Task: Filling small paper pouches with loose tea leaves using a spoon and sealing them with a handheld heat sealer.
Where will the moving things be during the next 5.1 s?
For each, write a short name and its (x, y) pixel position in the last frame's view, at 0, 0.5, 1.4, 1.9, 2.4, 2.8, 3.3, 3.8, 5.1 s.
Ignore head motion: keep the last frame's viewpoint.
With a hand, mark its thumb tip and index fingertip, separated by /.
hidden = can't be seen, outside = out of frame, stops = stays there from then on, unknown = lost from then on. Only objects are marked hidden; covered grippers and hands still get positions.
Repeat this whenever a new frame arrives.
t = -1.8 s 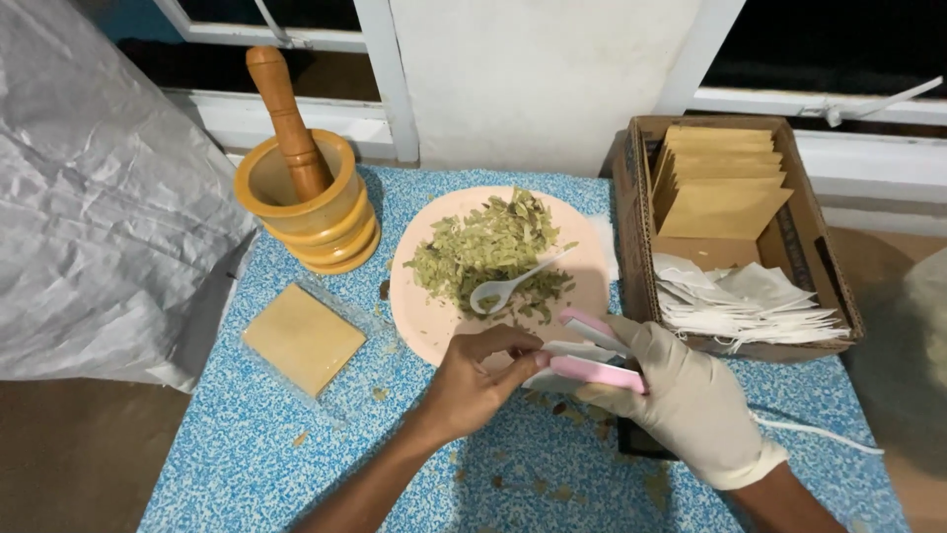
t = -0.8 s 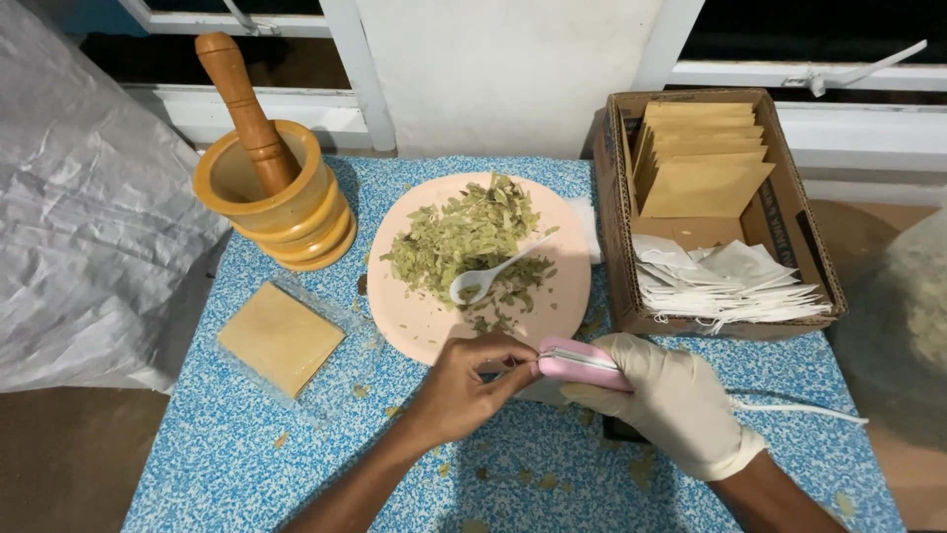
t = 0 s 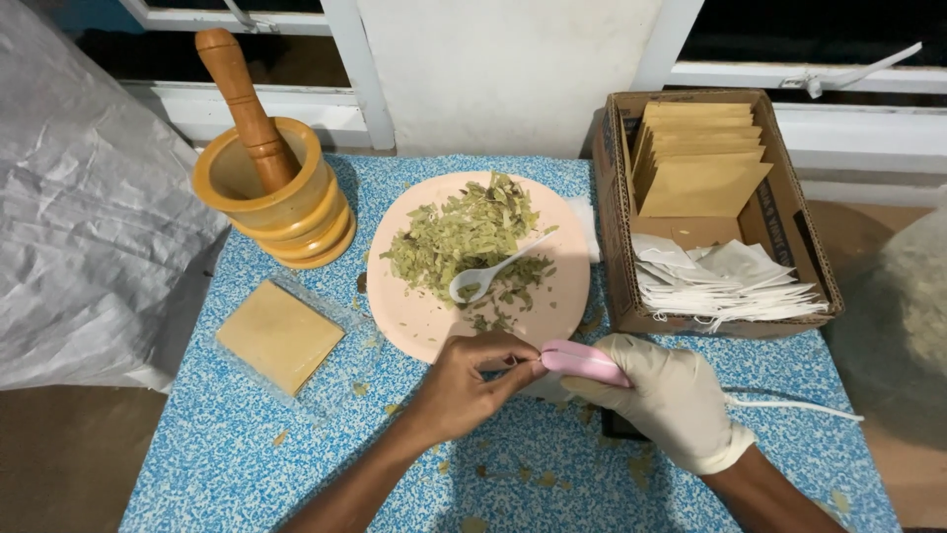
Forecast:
right hand: (565, 387)/(580, 370) (571, 384)/(561, 344) (579, 385)/(614, 360) (580, 385)/(610, 360) (598, 363)/(564, 360) (581, 381)/(580, 349) (581, 383)/(562, 348) (585, 379)/(564, 349) (590, 374)/(561, 353)

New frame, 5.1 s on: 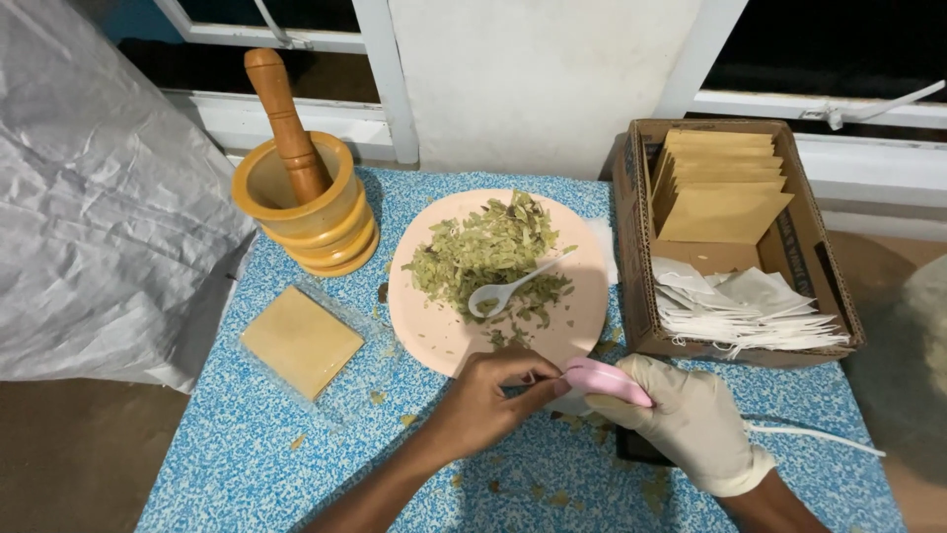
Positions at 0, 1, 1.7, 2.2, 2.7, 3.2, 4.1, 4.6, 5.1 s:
right hand: (606, 394)/(579, 372) (605, 391)/(578, 372) (597, 398)/(583, 364) (595, 401)/(583, 362) (597, 397)/(581, 363) (597, 401)/(584, 362) (587, 398)/(619, 384) (596, 396)/(598, 367) (629, 380)/(582, 379)

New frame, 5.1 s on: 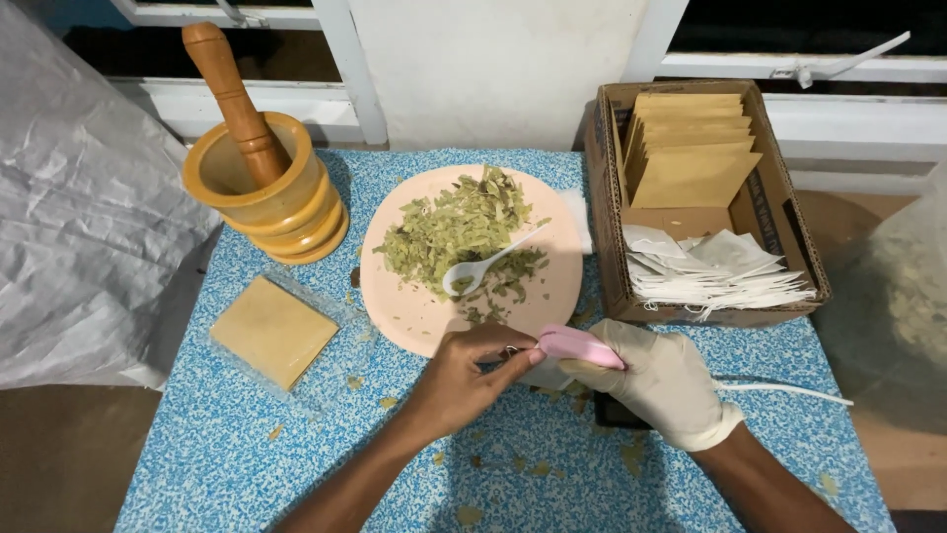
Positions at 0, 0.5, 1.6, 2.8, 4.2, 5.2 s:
pink handheld heat sealer: (589, 348) (588, 349) (587, 351) (588, 349) (718, 385) (757, 433)
white paper tea pouch: (546, 373) (546, 375) (547, 373) (548, 360) (548, 338) (535, 329)
left hand: (535, 358)/(541, 349) (534, 359)/(539, 348) (534, 358)/(541, 349) (539, 363)/(538, 348) (531, 350)/(529, 330) (517, 323)/(511, 325)
right hand: (606, 350)/(558, 353) (584, 361)/(558, 348) (573, 364)/(564, 344) (571, 371)/(582, 343) (684, 410)/(716, 341) (534, 343)/(540, 298)

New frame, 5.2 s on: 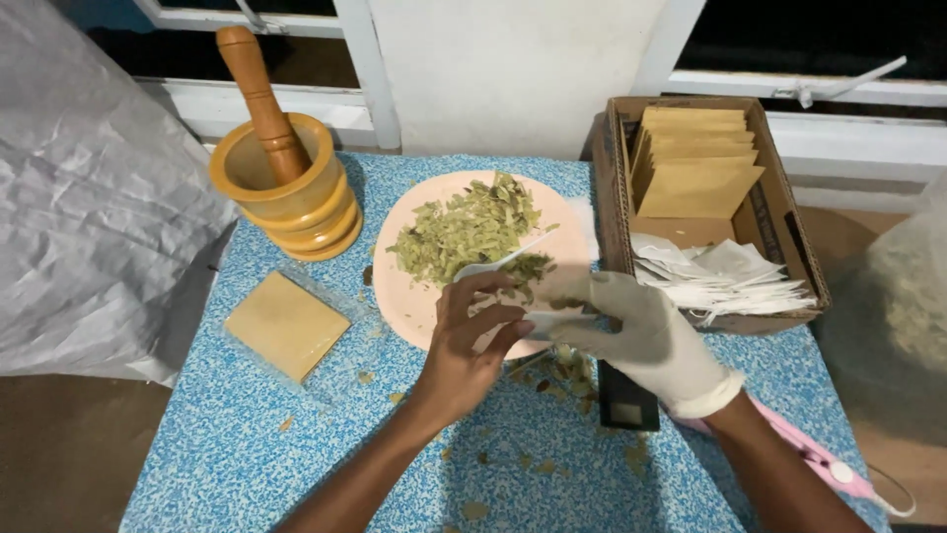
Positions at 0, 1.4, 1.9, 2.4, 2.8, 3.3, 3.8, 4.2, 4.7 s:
white paper tea pouch: (547, 324) (507, 340) (515, 325) (519, 333) (485, 264) (437, 246) (452, 264) (435, 257) (503, 293)
brown paper envelope: (287, 326) (287, 326) (287, 326) (287, 326) (287, 326) (287, 326) (298, 324) (377, 383) (551, 358)
left hand: (529, 318)/(523, 320) (509, 347)/(509, 326) (504, 333)/(501, 303) (517, 349)/(521, 347) (487, 282)/(481, 273) (439, 260)/(439, 257) (456, 277)/(455, 274) (435, 274)/(436, 268) (504, 316)/(499, 305)
right hand: (547, 337)/(552, 294) (520, 358)/(520, 328) (533, 333)/(523, 324) (529, 342)/(526, 336) (454, 394)/(439, 397) (317, 415)/(300, 407) (329, 437)/(313, 421) (412, 397)/(396, 378) (573, 325)/(554, 308)

